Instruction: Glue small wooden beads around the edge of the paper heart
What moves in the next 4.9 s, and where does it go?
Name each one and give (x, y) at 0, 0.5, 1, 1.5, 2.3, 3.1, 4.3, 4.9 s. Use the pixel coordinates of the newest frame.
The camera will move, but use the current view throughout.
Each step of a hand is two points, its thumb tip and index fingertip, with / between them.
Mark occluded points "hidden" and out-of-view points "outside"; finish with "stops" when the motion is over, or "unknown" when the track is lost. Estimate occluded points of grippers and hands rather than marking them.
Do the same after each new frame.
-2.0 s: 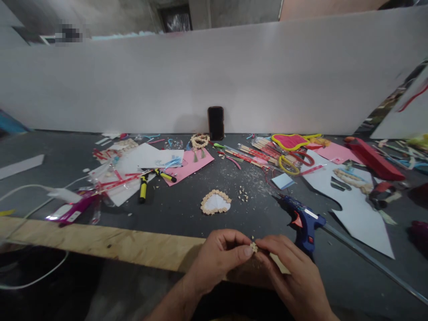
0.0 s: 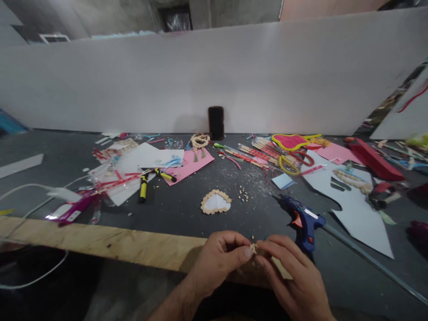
small cluster of wooden beads: (253, 249) (253, 247) (253, 244) (268, 225) (256, 224) stops
left hand: (257, 248)/(253, 253) (254, 248)/(252, 251) (254, 244)/(252, 247) (242, 231)/(247, 230) (242, 223)/(244, 228) (242, 230)/(248, 230) (244, 227)/(242, 224) (243, 227)/(241, 224)
right hand: (264, 256)/(258, 246) (269, 260)/(259, 249) (261, 249)/(254, 240) (273, 229)/(269, 223) (264, 226)/(258, 216) (305, 229)/(318, 220) unknown

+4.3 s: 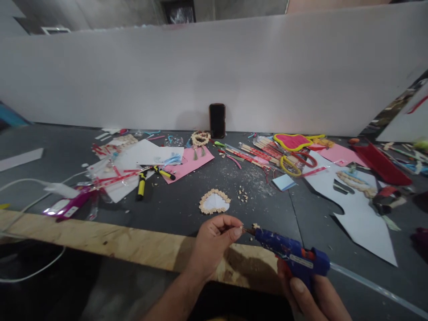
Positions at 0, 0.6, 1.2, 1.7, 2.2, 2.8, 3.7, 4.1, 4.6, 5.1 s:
small cluster of wooden beads: (255, 226) (255, 226) (255, 226) (255, 226) (249, 237) (256, 250) (258, 264) (255, 262) stops
single small wooden bead: (241, 229) (242, 229) (239, 232) (242, 231) (246, 236) (252, 249) hidden hidden hidden hidden
left hand: (243, 229)/(240, 226) (242, 229)/(240, 226) (239, 230)/(239, 230) (240, 232)/(241, 232) (245, 235)/(245, 237) (254, 254)/(252, 245) (259, 265)/(255, 266) (255, 262)/(254, 259) stops

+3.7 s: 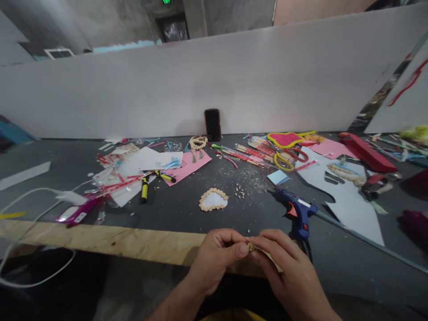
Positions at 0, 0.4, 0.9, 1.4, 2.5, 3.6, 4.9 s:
left hand: (251, 246)/(249, 249) (247, 245)/(248, 244) (247, 247)/(246, 246) (248, 246)/(247, 246) (247, 247)/(247, 251) (251, 257)/(248, 255) (250, 252)/(247, 255)
right hand: (261, 248)/(250, 242) (260, 247)/(250, 240) (258, 247)/(248, 240) (255, 247)/(247, 240) (253, 250)/(247, 245) (256, 254)/(249, 245) (254, 258)/(248, 248)

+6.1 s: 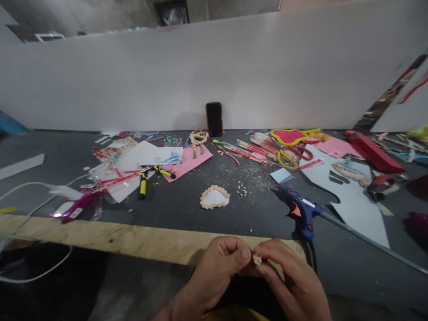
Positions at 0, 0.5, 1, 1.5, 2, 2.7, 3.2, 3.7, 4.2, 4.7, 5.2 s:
small cluster of wooden beads: (257, 259) (256, 260) (254, 259) (250, 255) (362, 236) (225, 236) (210, 228) (236, 250) (202, 222) (233, 197) (229, 198)
left hand: (254, 251)/(253, 262) (253, 252)/(252, 263) (255, 254)/(251, 260) (250, 251)/(248, 256) (215, 224)/(211, 230) (226, 229)/(227, 239) (207, 224)/(211, 234) (236, 244)/(239, 252) (202, 218)/(206, 225) (206, 217)/(211, 211) (197, 211)/(202, 206)
right hand: (260, 263)/(256, 254) (261, 265)/(253, 258) (257, 264)/(252, 247) (255, 259)/(250, 255) (344, 243)/(353, 225) (264, 232)/(256, 225) (290, 258)/(287, 252) (281, 279)/(277, 244) (261, 217)/(257, 206) (234, 201)/(233, 200) (229, 198)/(232, 198)

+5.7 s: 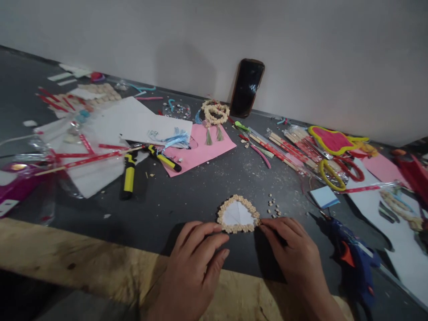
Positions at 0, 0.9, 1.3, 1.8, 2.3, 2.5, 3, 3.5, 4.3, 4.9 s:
left hand: (220, 246)/(229, 238) (219, 246)/(228, 239) (212, 241)/(221, 231) (235, 245)/(244, 227) (239, 232)/(239, 221) stops
right hand: (265, 226)/(260, 223) (263, 225)/(259, 222) (262, 227)/(261, 219) (269, 240)/(262, 229) (253, 232)/(249, 222) (253, 230)/(247, 223) stops

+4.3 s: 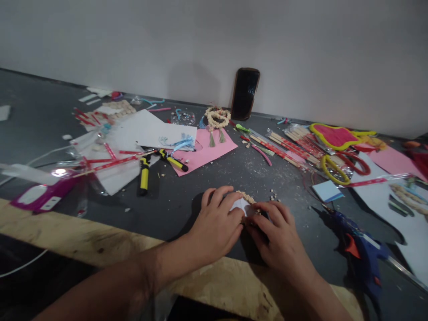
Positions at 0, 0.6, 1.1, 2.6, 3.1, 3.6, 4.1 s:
right hand: (252, 223)/(247, 218) (253, 221)/(248, 218) (253, 222)/(248, 219) (268, 216)/(262, 209) (263, 218)/(263, 215) (264, 217)/(262, 215) (264, 216)/(261, 209)

